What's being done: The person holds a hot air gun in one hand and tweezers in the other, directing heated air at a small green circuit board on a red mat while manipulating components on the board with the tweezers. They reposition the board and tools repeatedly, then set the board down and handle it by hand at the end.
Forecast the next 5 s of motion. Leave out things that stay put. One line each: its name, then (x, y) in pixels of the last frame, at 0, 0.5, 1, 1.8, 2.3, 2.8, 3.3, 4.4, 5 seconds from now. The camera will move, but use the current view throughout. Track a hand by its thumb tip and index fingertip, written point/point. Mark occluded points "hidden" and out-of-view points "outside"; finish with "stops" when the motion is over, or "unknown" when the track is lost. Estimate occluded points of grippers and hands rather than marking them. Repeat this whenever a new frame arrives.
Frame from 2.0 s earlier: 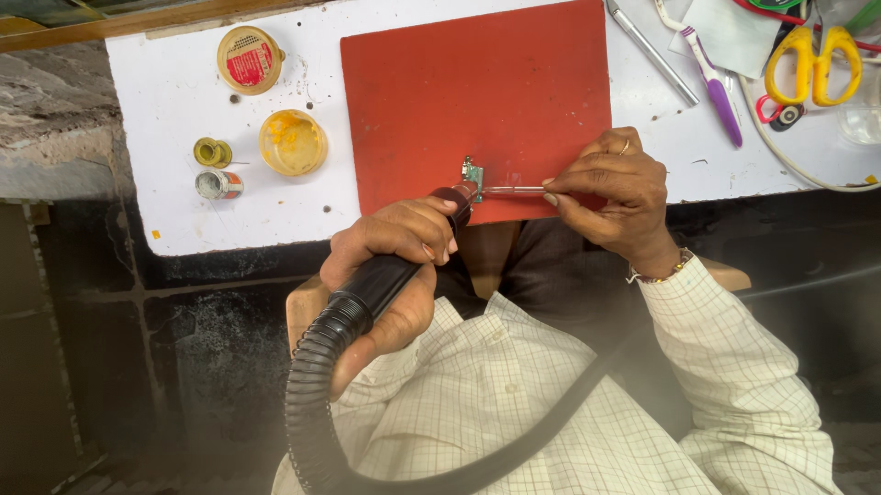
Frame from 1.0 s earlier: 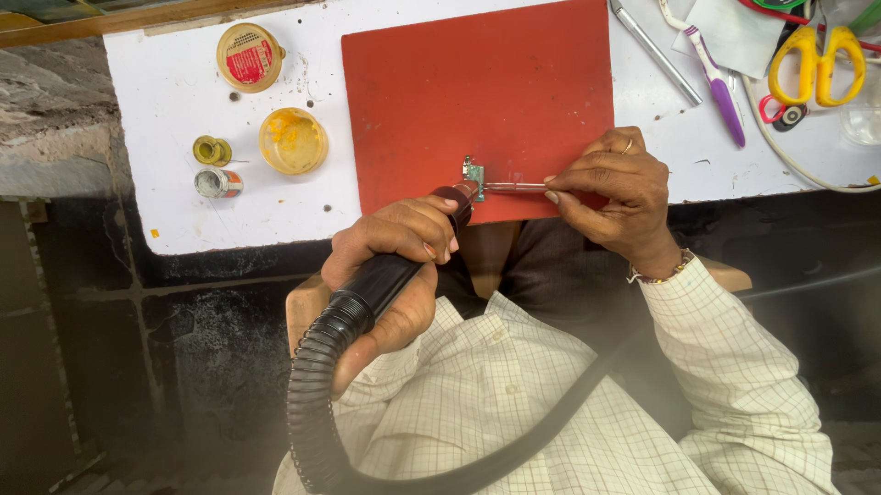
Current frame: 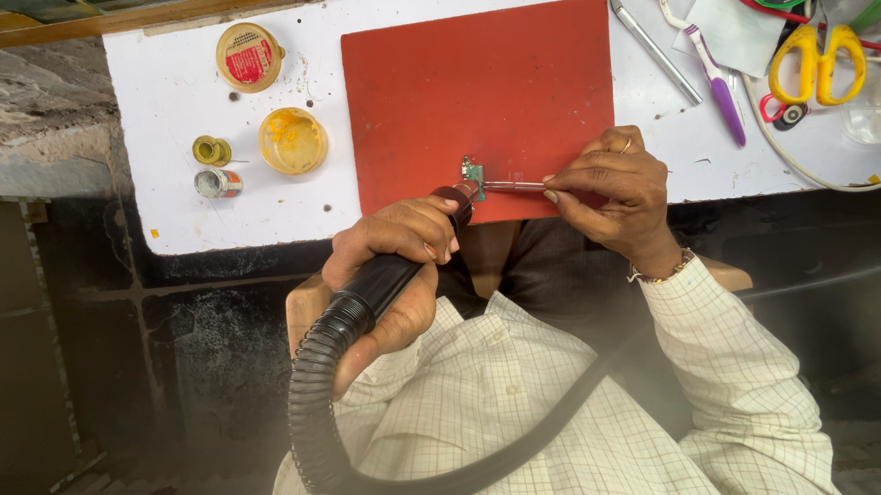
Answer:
left hand: (327, 398)/(414, 253) (328, 394)/(414, 253) (329, 395)/(415, 252) (333, 394)/(417, 246) (327, 381)/(415, 243) (320, 404)/(412, 252) (312, 423)/(416, 258) (312, 411)/(413, 248) (310, 413)/(412, 249)

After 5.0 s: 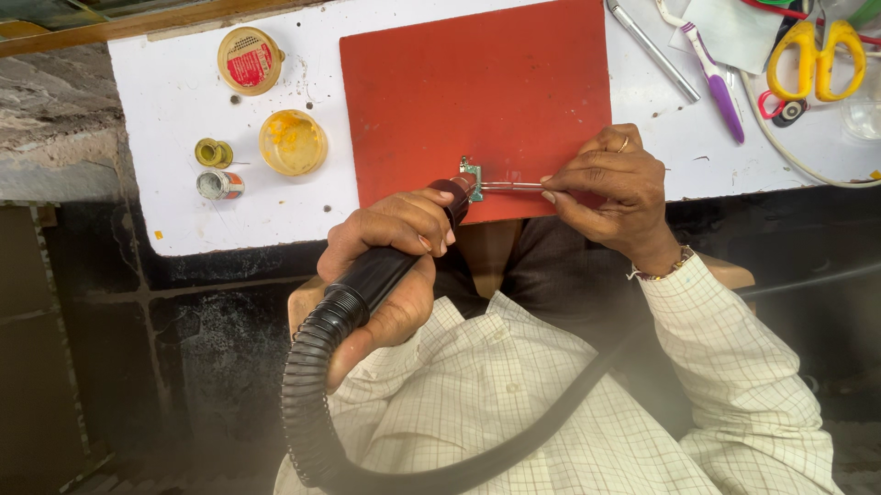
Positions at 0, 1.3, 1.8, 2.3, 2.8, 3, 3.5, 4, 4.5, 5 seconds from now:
black hot air gun with hose: (388, 258) (379, 260) (378, 262) (378, 263) (379, 267) (380, 272) (367, 273) (372, 292) (368, 298) (364, 311)
metal tweezers: (531, 186) (536, 182) (536, 181) (536, 181) (537, 181) (541, 181) (536, 187) (543, 197) (554, 215) (554, 215)
left hand: (321, 387)/(410, 245) (298, 405)/(402, 247) (299, 405)/(401, 249) (298, 404)/(403, 250) (300, 408)/(403, 253) (303, 420)/(401, 260) (288, 414)/(387, 257) (439, 257)/(408, 269) (422, 265)/(403, 283) (405, 287)/(395, 300)
right hand: (546, 194)/(553, 187) (554, 184)/(560, 181) (553, 186)/(559, 181) (553, 187)/(558, 182) (554, 184)/(559, 182) (560, 185)/(564, 180) (555, 190)/(560, 185) (561, 199)/(567, 190) (575, 218)/(579, 207) (572, 217)/(575, 208)

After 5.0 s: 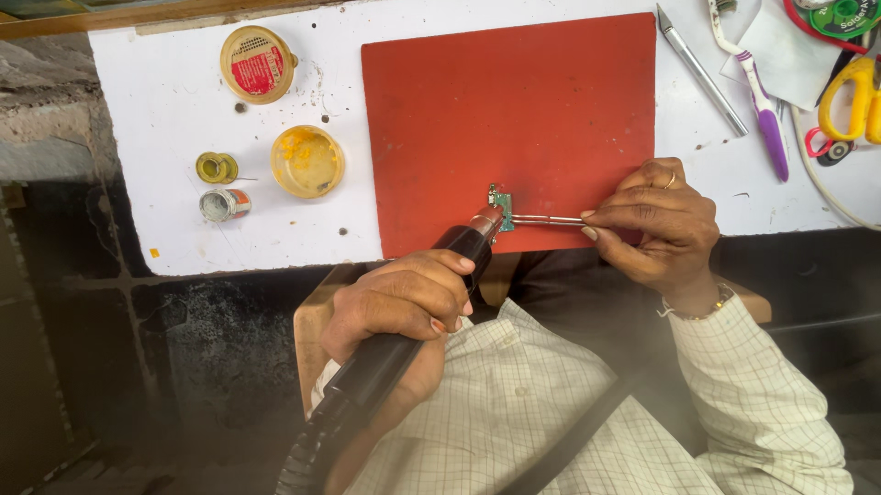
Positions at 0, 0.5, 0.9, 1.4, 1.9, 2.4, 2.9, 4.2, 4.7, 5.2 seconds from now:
black hot air gun with hose: (398, 334) (400, 332) (400, 332) (402, 331) (401, 319) (333, 378) (317, 399) (352, 365) (388, 319) (401, 320)
metal tweezers: (570, 221) (566, 215) (565, 212) (563, 212) (561, 212) (570, 166) (357, 87) (544, 134) (558, 165) (556, 165)
small green circuit board: (502, 208) (500, 203) (499, 201) (496, 200) (493, 200) (498, 190) (498, 190) (498, 190) (490, 183) (492, 181)
left hand: (441, 312)/(427, 321) (431, 324)/(432, 319) (417, 335)/(430, 321) (431, 325)/(435, 321) (456, 302)/(432, 310) (356, 379)/(350, 374) (325, 402)/(338, 386) (408, 329)/(367, 348) (418, 312)/(406, 319) (377, 404)/(422, 309)
right hand: (588, 223)/(593, 216) (584, 219)/(591, 212) (582, 217)/(588, 209) (581, 216)/(586, 208) (580, 217)/(587, 208) (603, 173)/(603, 153) (368, 90)/(363, 91) (564, 135)/(563, 122) (578, 165)/(580, 160) (574, 164)/(578, 161)

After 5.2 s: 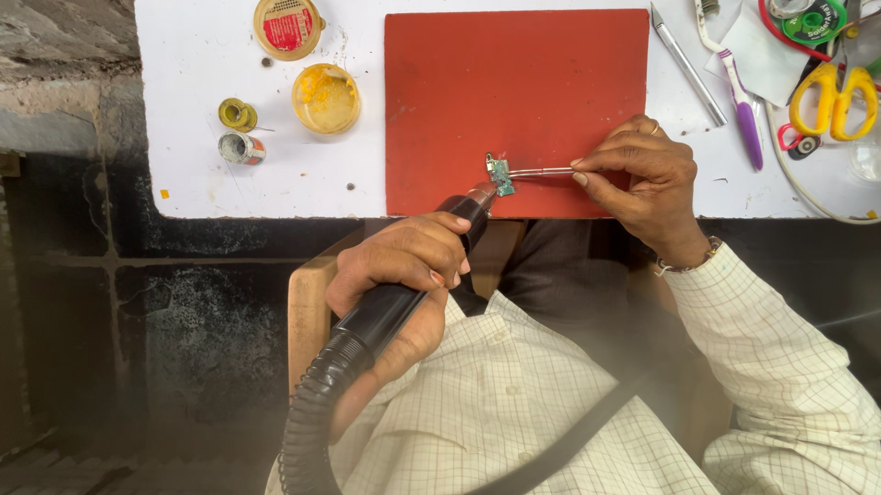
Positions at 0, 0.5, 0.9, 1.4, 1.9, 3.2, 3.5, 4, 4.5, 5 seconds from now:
black hot air gun with hose: (406, 283) (410, 278) (418, 263) (414, 236) (417, 247) (410, 245) (410, 245) (410, 245) (411, 245) (411, 259)
left hand: (377, 358)/(426, 280) (374, 361)/(430, 275) (337, 411)/(436, 262) (336, 366)/(430, 230) (334, 385)/(430, 243) (339, 368)/(426, 242) (339, 369)/(426, 242) (339, 372)/(426, 243) (336, 376)/(427, 244) (336, 390)/(428, 251)

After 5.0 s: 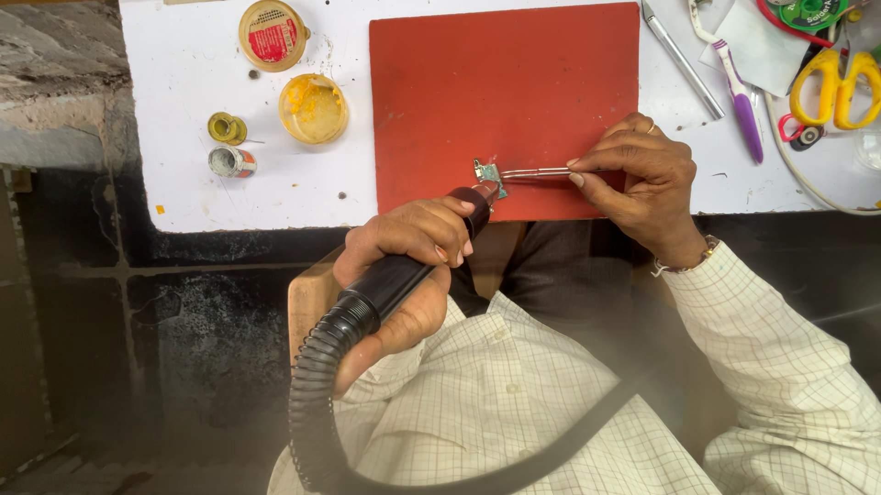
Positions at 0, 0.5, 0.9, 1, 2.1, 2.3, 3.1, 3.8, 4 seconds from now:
left hand: (335, 393)/(426, 252) (318, 390)/(415, 249) (315, 389)/(414, 248) (315, 390)/(414, 249) (320, 393)/(417, 249) (321, 393)/(416, 250) (327, 391)/(417, 251) (320, 394)/(414, 251) (316, 397)/(417, 253)

